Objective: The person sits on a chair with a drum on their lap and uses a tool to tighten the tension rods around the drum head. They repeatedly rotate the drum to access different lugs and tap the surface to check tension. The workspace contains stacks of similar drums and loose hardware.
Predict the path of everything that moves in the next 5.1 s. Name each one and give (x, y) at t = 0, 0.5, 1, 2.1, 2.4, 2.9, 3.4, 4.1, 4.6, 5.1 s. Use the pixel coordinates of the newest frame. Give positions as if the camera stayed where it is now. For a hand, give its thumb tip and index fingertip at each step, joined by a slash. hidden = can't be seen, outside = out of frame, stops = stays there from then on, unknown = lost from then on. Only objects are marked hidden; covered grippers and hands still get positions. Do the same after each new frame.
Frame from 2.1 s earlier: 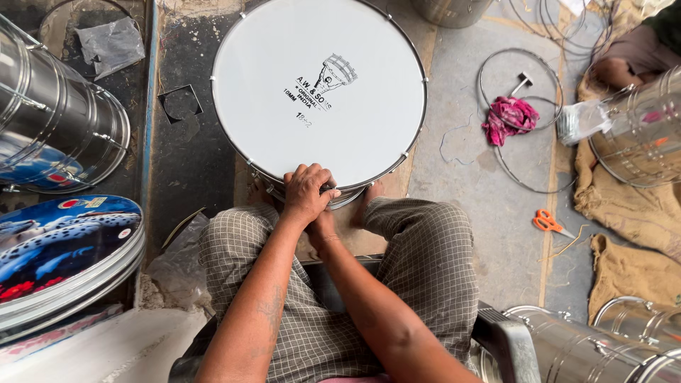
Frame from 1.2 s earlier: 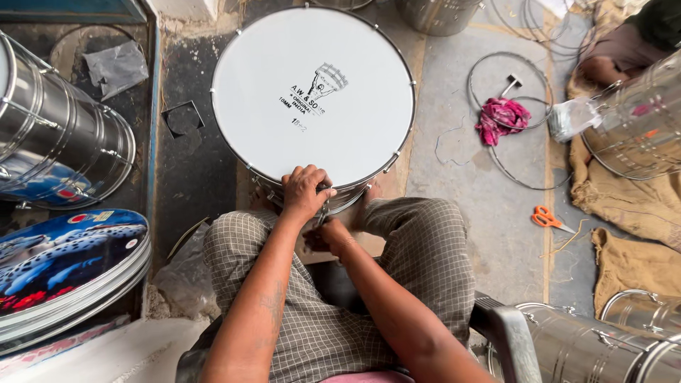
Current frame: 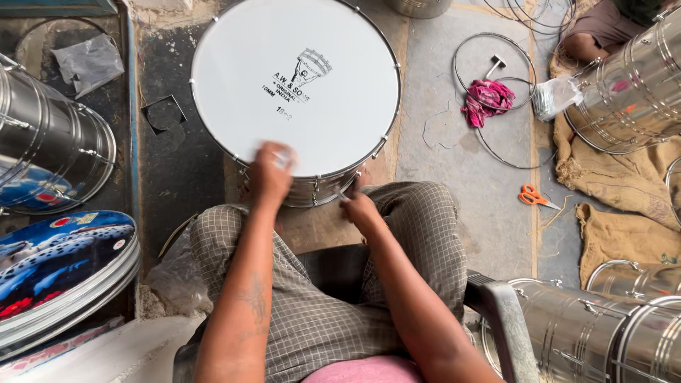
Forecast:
steel drum with white printed head: (296, 90) (300, 90) (300, 98) (295, 82) (297, 87) (295, 84) (295, 81) (295, 78) (293, 78) (281, 81)
metal wrench: (347, 193) (368, 162) (401, 138) (301, 202) (332, 193) (334, 190) (336, 188) (320, 196) (308, 202) (312, 200)
small dark metal tuning key: (282, 159) hidden hidden (299, 175) stops
left hand: (292, 155)/(280, 145) (231, 144)/(221, 149) (301, 184)/(289, 183) (312, 186)/(299, 173) (314, 186)/(299, 172) (313, 185)/(299, 172) (314, 184)/(300, 171) (315, 182)/(300, 170) (316, 180)/(300, 166) (307, 185)/(290, 171)
right hand: (341, 199)/(341, 207) (354, 161)/(357, 165) (394, 150)/(389, 148) (287, 202)/(286, 200) (329, 202)/(333, 205) (277, 197)/(279, 194) (340, 193)/(337, 187) (286, 202)/(288, 197) (299, 210)/(298, 211) (308, 199)/(309, 204)

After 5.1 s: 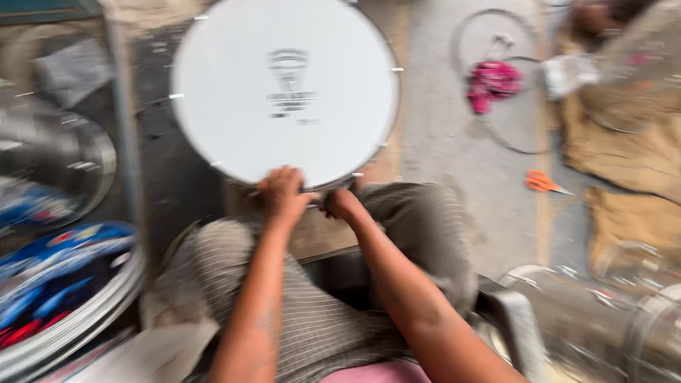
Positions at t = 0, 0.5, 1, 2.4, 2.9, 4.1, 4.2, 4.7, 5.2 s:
steel drum with white printed head: (285, 94) (302, 99) (286, 93) (293, 105) (295, 86) stops
metal wrench: (325, 204) (327, 208) (314, 220) (327, 204) (310, 209) (310, 205) (310, 206) (316, 213) hidden
left hand: (318, 196)/(300, 183) (324, 197)/(308, 184) (320, 193)/(304, 183) (306, 205)/(291, 199) (325, 191)/(310, 180) stops
right hand: (320, 204)/(321, 208) (327, 231)/(329, 234) (308, 229)/(308, 226) (339, 207)/(341, 206) (297, 219)/(301, 213) (297, 201)/(300, 197) (299, 203)/(297, 201) (313, 223)/(313, 221) (299, 198)/(295, 196)

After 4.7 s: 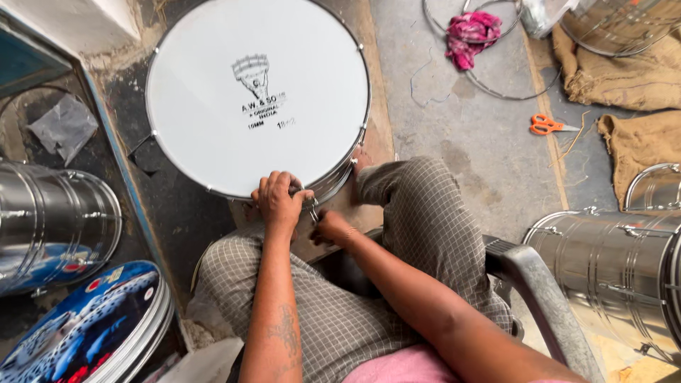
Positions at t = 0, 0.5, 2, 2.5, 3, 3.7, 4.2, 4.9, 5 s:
metal wrench: (314, 215) hidden (321, 213) (323, 208) (325, 203) (329, 201) (332, 200) (323, 202) (322, 202)
right hand: (314, 225)/(313, 223) (294, 205)/(291, 205) (323, 226)/(322, 231) (292, 210)/(289, 211) (325, 206)/(326, 209) (297, 204)/(291, 210) (331, 213)/(335, 216) (287, 207)/(284, 207) (297, 206)/(293, 205)

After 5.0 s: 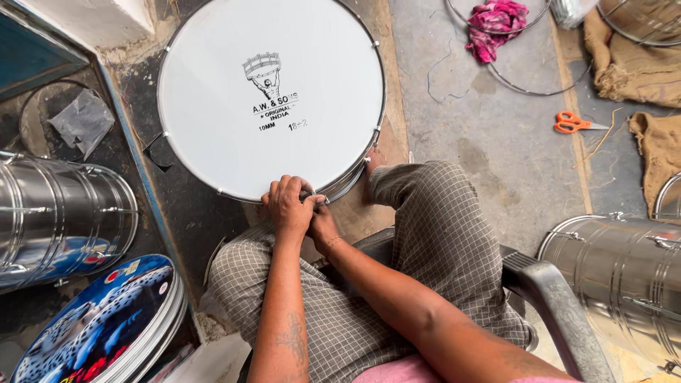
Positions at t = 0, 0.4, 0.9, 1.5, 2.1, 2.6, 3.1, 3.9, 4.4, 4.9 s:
steel drum with white printed head: (271, 100) (270, 103) (272, 102) (272, 108) (252, 125) (252, 125) (259, 102) (256, 100) stops
metal wrench: (333, 202) (328, 203) (317, 218) (328, 213) (339, 189) (337, 188) (317, 215) (330, 193) (329, 200) (328, 207)
small dark metal tuning key: (306, 195) (306, 192) (307, 191) (306, 196) hidden hidden (292, 181) (299, 185) stops
left hand: (324, 196)/(307, 191) (323, 194)/(306, 188) (324, 195)/(307, 188) (322, 200)/(305, 193) (325, 217)/(308, 209) (307, 199)/(292, 194) (303, 176)/(293, 174) (315, 191)/(295, 183) stops
right hand: (307, 206)/(304, 205) (332, 206)/(341, 214) (307, 225)/(305, 221) (329, 221)/(336, 227) (333, 206)/(334, 208) (343, 211)/(345, 209) (312, 222)/(306, 227) (333, 197)/(336, 203) (299, 218)/(297, 218) (325, 209)/(325, 206)

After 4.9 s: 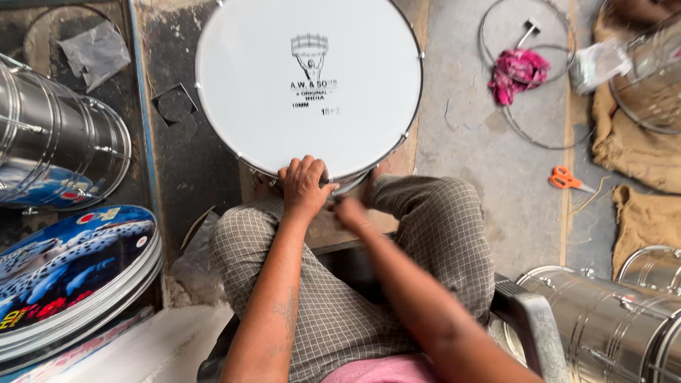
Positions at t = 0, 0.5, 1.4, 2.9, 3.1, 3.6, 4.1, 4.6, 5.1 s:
right hand: (330, 206)/(330, 204) (322, 220)/(320, 221) (339, 203)/(338, 211) (313, 211)/(310, 209) (297, 194)/(296, 187) (335, 194)/(337, 190) (330, 220)/(328, 219) (292, 191)/(291, 187) (304, 193)/(300, 193)

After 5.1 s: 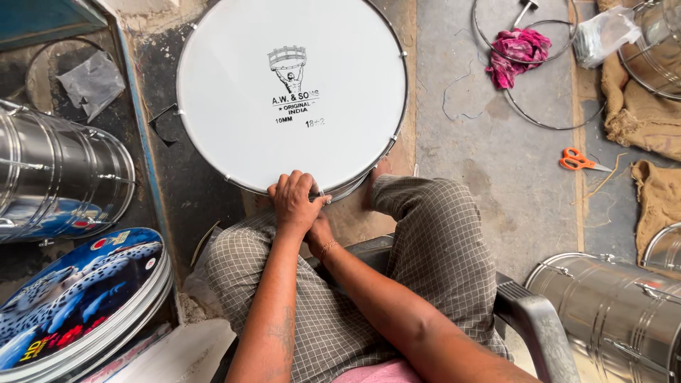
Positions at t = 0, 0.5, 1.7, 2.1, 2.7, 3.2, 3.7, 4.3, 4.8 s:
steel drum with white printed head: (293, 95) (292, 97) (292, 96) (322, 109) (331, 95) (309, 113) (302, 109) (299, 103) (300, 99)
metal wrench: (333, 213) (334, 210) (335, 210) (382, 193) (385, 178) (380, 191) (374, 206) (348, 214) (332, 215)
small dark metal tuning key: (314, 195) (316, 195) (318, 193) hidden hidden hidden (340, 192) (335, 191) (332, 187)
left hand: (330, 198)/(312, 189) (331, 200)/(314, 192) (334, 199)/(316, 189) (317, 170)/(293, 159) (263, 156)/(253, 162) (333, 187)/(317, 184) (351, 198)/(338, 185) (349, 192)/(338, 189) (344, 197)/(333, 192)
right hand: (301, 208)/(298, 208) (332, 210)/(334, 220) (330, 207)/(332, 218) (380, 186)/(382, 196) (382, 157)/(386, 159) (410, 139)/(405, 156) (370, 207)/(363, 201) (350, 200)/(349, 205) (339, 197)/(333, 208)

